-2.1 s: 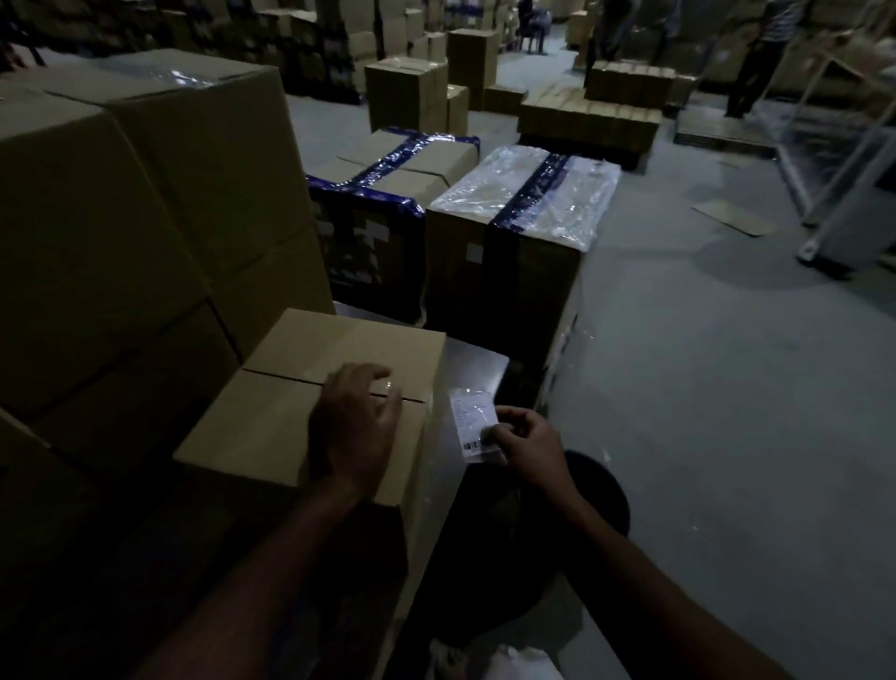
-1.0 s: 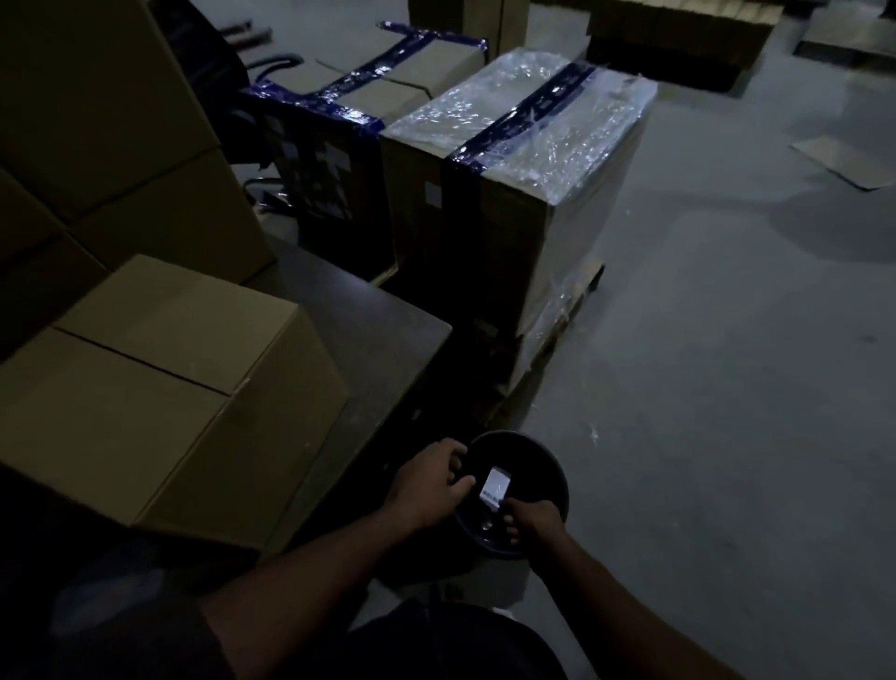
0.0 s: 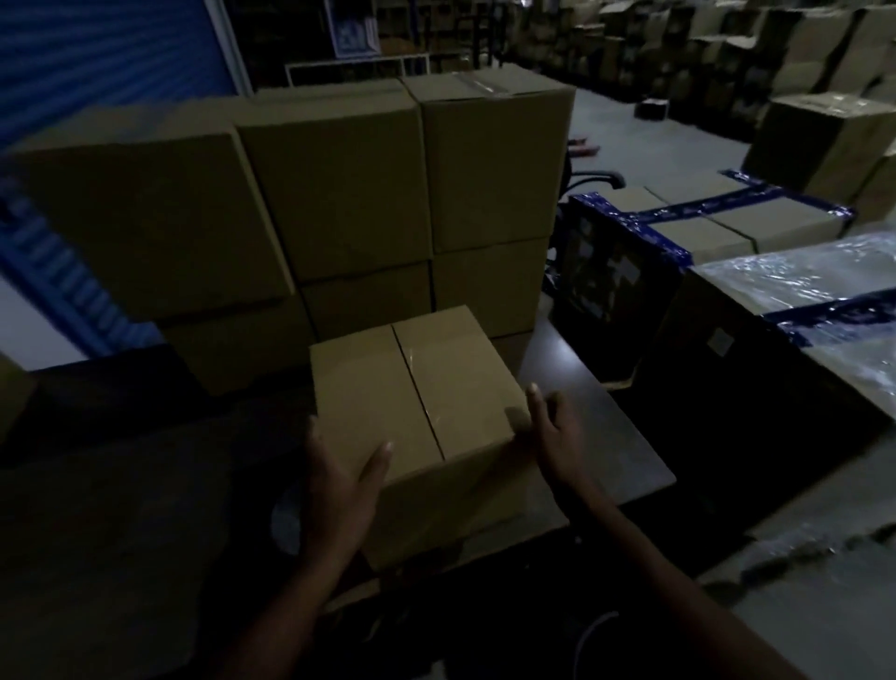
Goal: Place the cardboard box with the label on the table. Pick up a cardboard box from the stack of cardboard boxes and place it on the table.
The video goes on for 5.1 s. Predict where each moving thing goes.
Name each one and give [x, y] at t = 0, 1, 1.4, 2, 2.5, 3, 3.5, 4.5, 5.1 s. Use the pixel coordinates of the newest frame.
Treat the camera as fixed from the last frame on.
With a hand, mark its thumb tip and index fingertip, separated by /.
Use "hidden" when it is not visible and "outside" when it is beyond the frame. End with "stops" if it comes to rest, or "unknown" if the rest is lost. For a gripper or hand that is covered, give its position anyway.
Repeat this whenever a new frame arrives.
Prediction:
brown cardboard box: [420, 428] [197, 266] [54, 93] [68, 9] [123, 36] [125, 36] [147, 30] stops
left hand: [388, 445]/[316, 412] outside outside outside outside outside outside outside outside
right hand: [531, 384]/[526, 409] [129, 278]/[240, 172] outside outside outside outside outside outside outside

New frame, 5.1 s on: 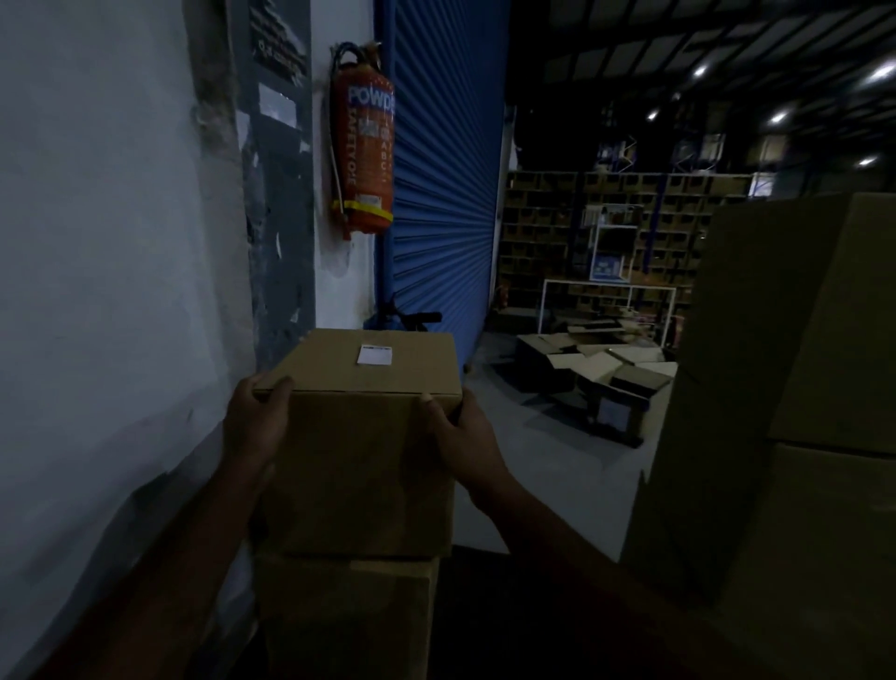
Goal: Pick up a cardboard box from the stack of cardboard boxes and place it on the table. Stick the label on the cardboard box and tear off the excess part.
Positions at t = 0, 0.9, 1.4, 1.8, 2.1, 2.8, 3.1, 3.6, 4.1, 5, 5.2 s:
brown cardboard box: [361, 437] outside outside outside outside outside outside outside outside outside outside
white barcode label: [375, 355] [742, 633] outside outside outside outside outside outside outside outside outside
left hand: [287, 373]/[265, 368] outside outside outside outside outside outside outside outside outside outside
right hand: [427, 392]/[438, 379] outside outside outside outside outside outside outside outside outside outside

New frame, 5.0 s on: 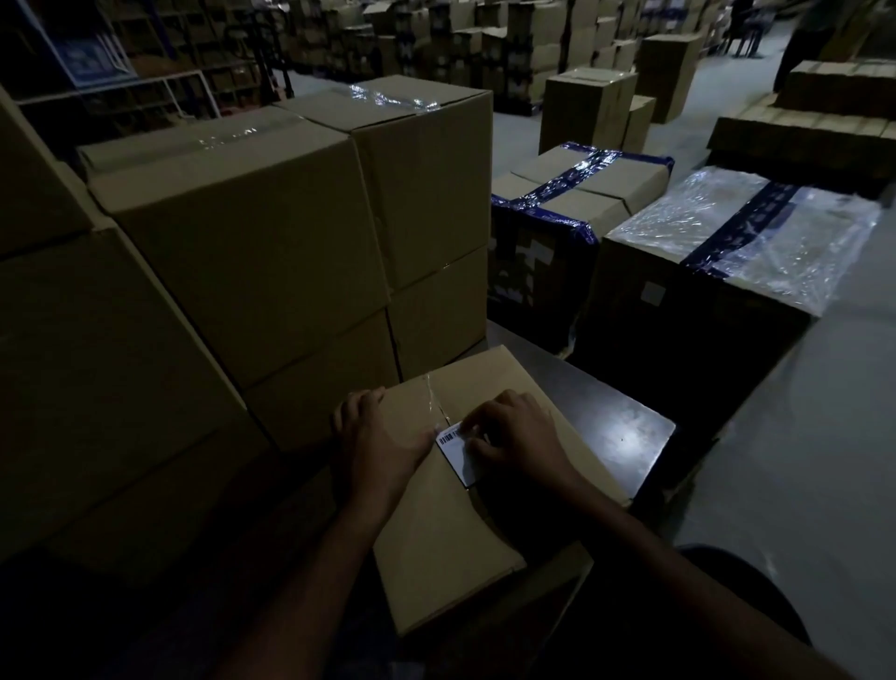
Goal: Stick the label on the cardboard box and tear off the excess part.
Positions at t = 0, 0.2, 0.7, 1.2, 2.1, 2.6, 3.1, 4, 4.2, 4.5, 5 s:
white barcode label: [462, 454] [460, 455] [467, 446] [469, 445] [469, 446] [473, 446] [474, 447] [477, 446] [480, 450] stops
left hand: [433, 424]/[381, 390] [434, 424]/[378, 388] [437, 430]/[364, 415] [446, 451]/[387, 403] [453, 450]/[395, 413] [448, 453]/[392, 414] [449, 453]/[393, 415] [450, 449]/[398, 420] [450, 462]/[380, 445] [466, 467]/[381, 410] [465, 470]/[380, 413]
right hand: [467, 434]/[461, 420] [465, 435]/[460, 418] [504, 452]/[503, 433] [490, 451]/[492, 440] [479, 450]/[485, 426] [484, 449]/[493, 431] [492, 449]/[504, 432] [509, 459]/[514, 439] [511, 445]/[510, 431] [502, 443]/[507, 433] [505, 446]/[507, 422]

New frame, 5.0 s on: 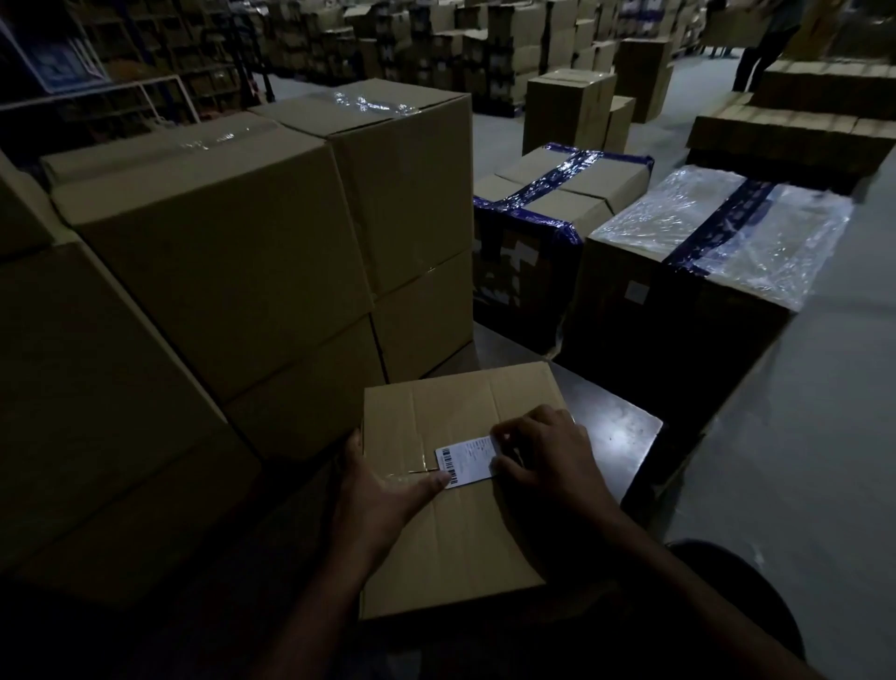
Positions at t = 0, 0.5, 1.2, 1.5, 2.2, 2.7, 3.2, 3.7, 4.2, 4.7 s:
right hand: [491, 452]/[493, 427] [494, 450]/[497, 436] [500, 460]/[499, 451] [499, 456]/[504, 448] [505, 464]/[508, 458] [499, 439]/[495, 430] [496, 420]/[491, 426] [498, 423]/[494, 428] [493, 430]/[495, 428] [492, 423]/[491, 427]

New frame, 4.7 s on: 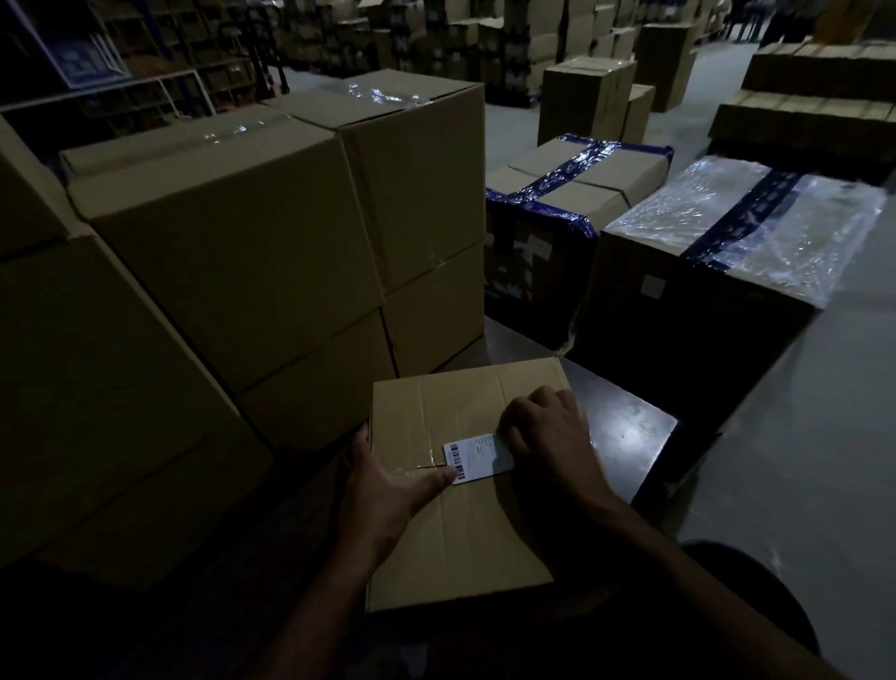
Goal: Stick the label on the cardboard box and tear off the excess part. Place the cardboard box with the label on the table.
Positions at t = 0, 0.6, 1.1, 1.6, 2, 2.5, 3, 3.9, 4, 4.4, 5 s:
brown cardboard box: [476, 491] [474, 489] [478, 488] [479, 487] [471, 484] [449, 486] [449, 486] [449, 486] [449, 486] [466, 504] [461, 315]
white barcode label: [477, 458] [477, 458] [482, 458] [489, 449] [586, 475] [815, 609] [845, 645] hidden hidden hidden hidden
left hand: [458, 474]/[375, 418] [458, 475]/[374, 419] [458, 474]/[377, 420] [449, 464]/[366, 421] [463, 472]/[407, 412] [825, 618]/[807, 586] [843, 631]/[816, 594] [578, 455]/[556, 439] [496, 471]/[470, 459] [425, 529]/[383, 524] [352, 606]/[197, 442]
right hand: [501, 419]/[501, 422] [498, 406]/[498, 417] [484, 435]/[486, 427] [504, 433]/[505, 429] [616, 477]/[617, 458] [827, 627]/[808, 623] [862, 658]/[863, 668] [614, 470]/[605, 455] [590, 481]/[585, 450] [581, 504]/[571, 476] [767, 315]/[752, 251]

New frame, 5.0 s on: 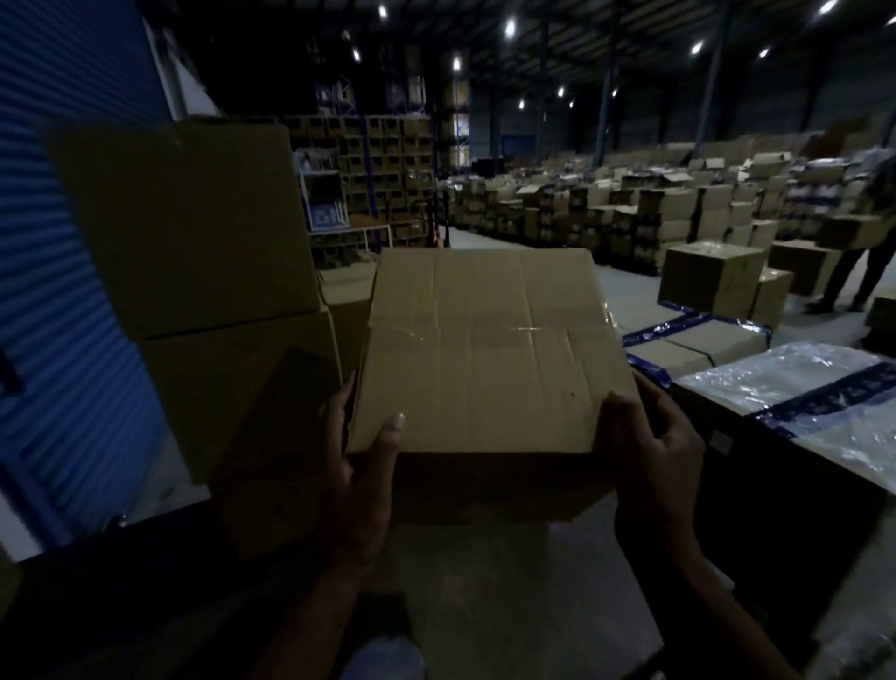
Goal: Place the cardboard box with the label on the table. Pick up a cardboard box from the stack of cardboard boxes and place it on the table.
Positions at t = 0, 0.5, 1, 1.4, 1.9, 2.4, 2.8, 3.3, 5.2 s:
brown cardboard box: [490, 379] [457, 226] [420, 182] [407, 186] [399, 205] [393, 211] [397, 209] [407, 205] hidden
brown cardboard box: hidden hidden hidden hidden [210, 349] [210, 349] [210, 349] [210, 349] outside
left hand: [398, 422]/[364, 374] [367, 225]/[306, 196] [364, 153]/[309, 137] [351, 130]/[304, 116] [347, 139]/[299, 114] [349, 170]/[308, 126] [363, 206]/[327, 159] [317, 308]/[277, 276] outside
right hand: [624, 390]/[636, 363] [588, 195]/[598, 177] [519, 143]/[514, 136] [485, 128]/[481, 127] [465, 125]/[453, 142] [442, 176]/[457, 157] [442, 198]/[455, 175] [348, 290]/[350, 274] outside

